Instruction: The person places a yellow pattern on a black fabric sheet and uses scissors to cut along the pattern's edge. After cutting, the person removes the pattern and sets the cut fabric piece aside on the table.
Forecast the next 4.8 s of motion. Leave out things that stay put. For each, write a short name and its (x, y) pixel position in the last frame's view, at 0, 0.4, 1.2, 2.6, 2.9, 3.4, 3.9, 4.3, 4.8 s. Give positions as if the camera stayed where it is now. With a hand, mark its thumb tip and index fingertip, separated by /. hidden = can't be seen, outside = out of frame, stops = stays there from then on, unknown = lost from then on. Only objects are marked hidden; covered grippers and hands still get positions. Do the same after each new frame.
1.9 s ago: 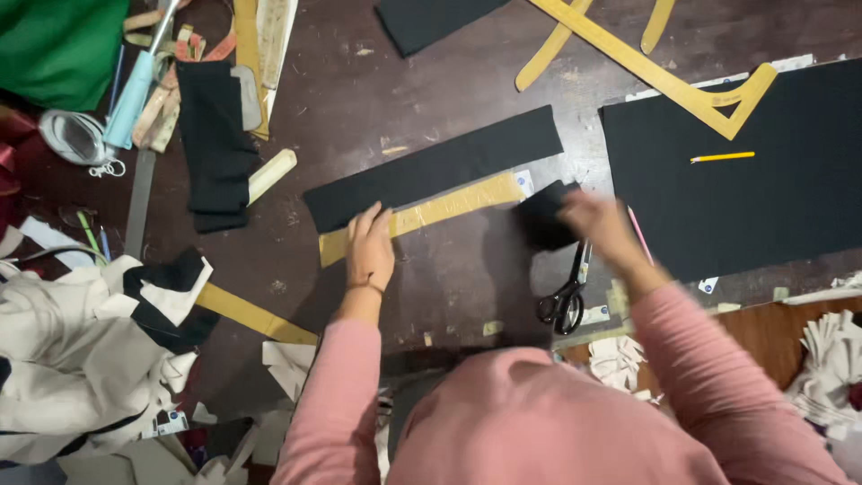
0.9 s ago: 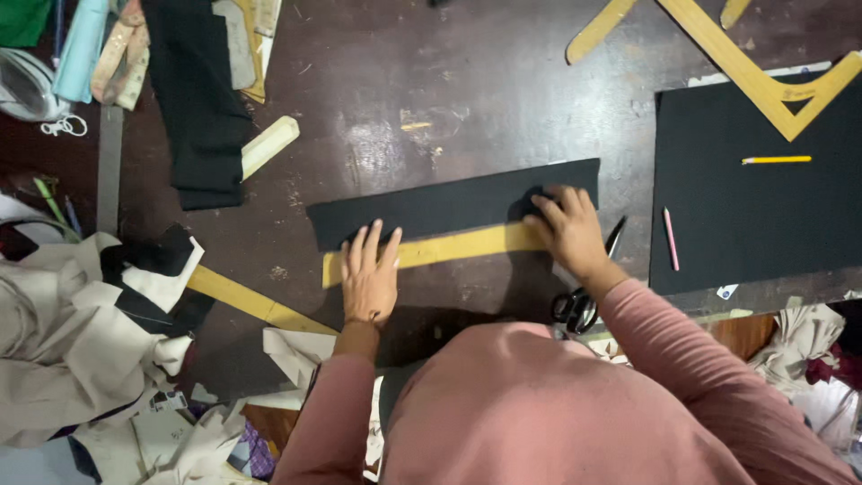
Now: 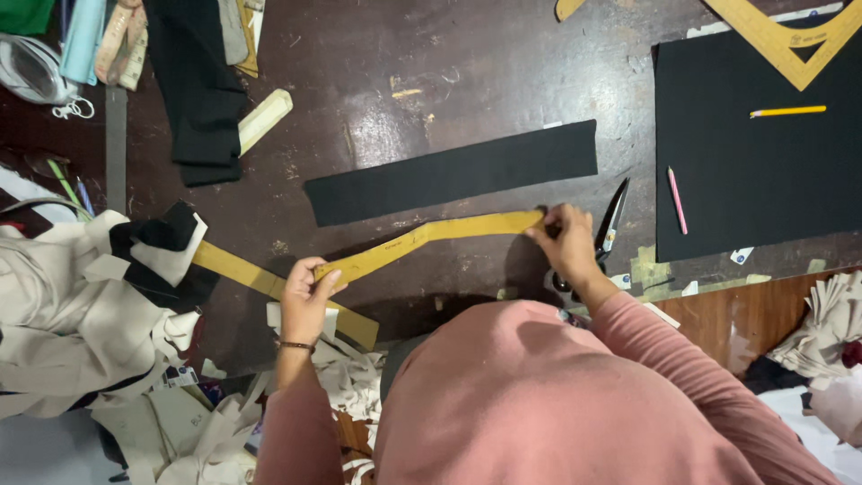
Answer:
yellow curved pattern: (428, 232) (454, 173) (453, 171) (447, 192) (431, 216) (424, 224) stops
long black fabric strip: (453, 172) (453, 172) (453, 172) (448, 193) (431, 224) (433, 227) (434, 227) (446, 243) (465, 255)
black tailor scissors: (602, 248) (602, 248) (602, 248) (602, 248) (602, 248) (602, 254) (641, 257) (659, 309) (658, 348)
left hand: (335, 272)/(325, 263) (344, 199)/(337, 189) (334, 201)/(325, 200) (313, 243)/(320, 223) (290, 234)/(302, 215) (390, 265)/(402, 249) (545, 309)/(552, 282) (549, 339)/(550, 316) (561, 330)/(554, 315)
right hand: (527, 235)/(550, 223) (567, 164)/(576, 148) (563, 158)/(573, 149) (592, 217)/(577, 210) (564, 278)/(553, 269) (572, 276)/(591, 265) (627, 279)/(633, 268) (660, 328)/(654, 326) (675, 341)/(654, 359)

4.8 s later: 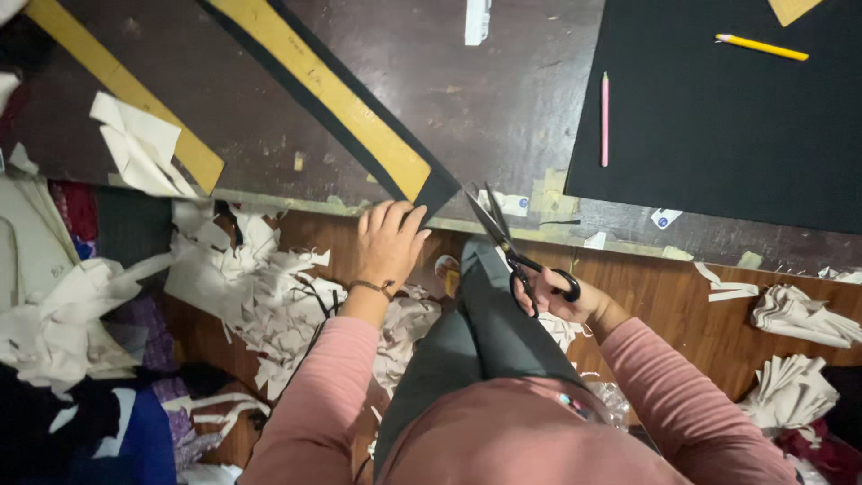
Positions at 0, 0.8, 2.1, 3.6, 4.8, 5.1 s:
long black fabric strip: (327, 85) (327, 84) (327, 86) (324, 82) (317, 73) (315, 71)
black tailor scissors: (512, 256) (506, 242) (498, 240) (489, 229) (442, 152) (432, 127)
left hand: (427, 232)/(423, 209) (418, 228)/(423, 218) (407, 212)/(408, 211) (435, 206)/(395, 157) stops
right hand: (541, 264)/(519, 292) (531, 248)/(509, 276) (528, 238)/(501, 273) (517, 251)/(498, 275) (485, 199)/(476, 229) (475, 190)/(468, 217)

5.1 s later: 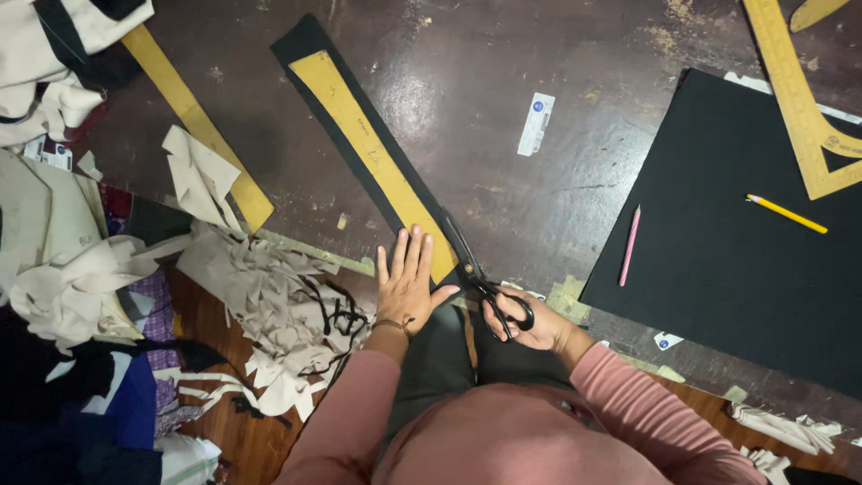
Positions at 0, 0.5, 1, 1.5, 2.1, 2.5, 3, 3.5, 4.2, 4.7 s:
black tailor scissors: (475, 276) (465, 253) (460, 249) (455, 242) (445, 226) (433, 208) (419, 187) (414, 177) (409, 167) (391, 140)
left hand: (458, 288)/(430, 236) (459, 289)/(429, 238) (419, 226)/(390, 189) (408, 208)/(369, 145) (406, 207)/(367, 141) (406, 206)/(366, 141) (404, 208)/(366, 142) (381, 156)/(352, 116) (362, 143)/(319, 66) (362, 144)/(318, 67)
right hand: (497, 292)/(485, 310) (486, 262)/(475, 287) (482, 262)/(477, 284) (482, 251)/(470, 280) (471, 238)/(457, 263) (458, 224)/(448, 247) (448, 197)/(434, 227) (437, 193)/(431, 220) (433, 181)/(425, 212) (416, 153)/(408, 185)

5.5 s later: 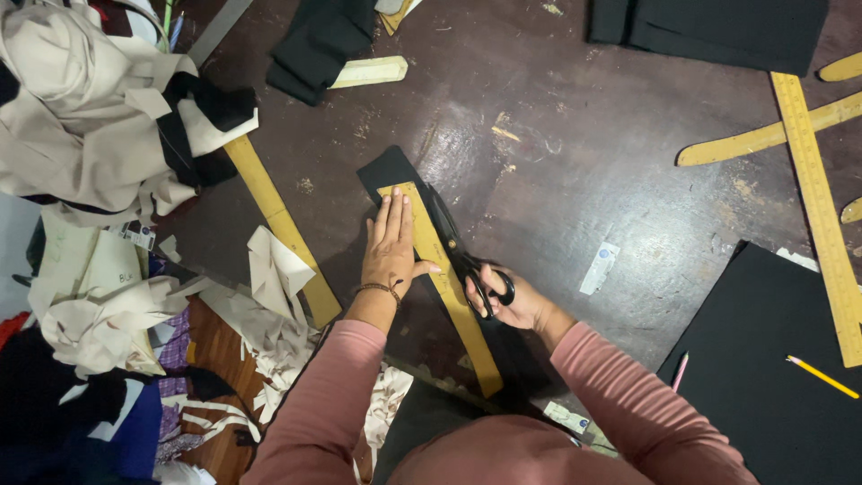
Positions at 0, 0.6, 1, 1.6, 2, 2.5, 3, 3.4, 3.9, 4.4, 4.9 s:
black tailor scissors: (458, 253) (446, 234) (440, 218) (508, 191) (559, 230) stops
left hand: (438, 269)/(408, 199) (435, 270)/(406, 200) (435, 268)/(406, 199) (435, 269)/(402, 199) (387, 203)/(396, 188) (329, 224)/(338, 216) (348, 234)/(342, 216) (338, 211)/(336, 203) (346, 233)/(329, 198) (346, 234)/(327, 202) (351, 219)/(342, 194)
right hand: (483, 264)/(468, 289) (470, 239)/(456, 267) (457, 216)/(447, 246) (494, 229)/(523, 214) (567, 312)/(588, 293) (543, 360)/(543, 353) (523, 377)/(533, 362) (526, 380)/(543, 358) (515, 371)/(529, 352) (512, 369)/(529, 350) (448, 341)/(466, 319)

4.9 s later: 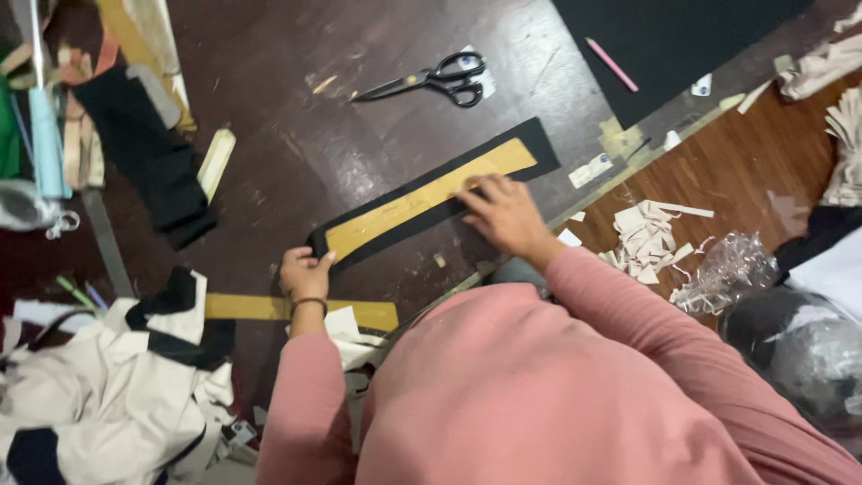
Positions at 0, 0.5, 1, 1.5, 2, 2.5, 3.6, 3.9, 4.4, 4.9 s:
yellow curved pattern: (431, 195) (488, 125) stops
long black fabric strip: (434, 193) (412, 208) (455, 187) (457, 185) (482, 178) (497, 166) (281, 76) (287, 91) (287, 75) (297, 70)
left hand: (333, 256)/(309, 251) (319, 266)/(292, 253) (392, 247)/(375, 241) (378, 242)/(381, 248) (408, 214)/(402, 208) (452, 194)/(436, 193) (267, 134)/(266, 142) (272, 148)/(273, 149) (271, 138)/(273, 160) (295, 143)/(285, 145)
right hand: (464, 219)/(454, 192) (498, 164)/(498, 137) (386, 235)/(392, 227) (383, 265)/(387, 228) (526, 172)/(535, 145) (540, 162)/(532, 140) outside outside outside (331, 31)/(331, 34)

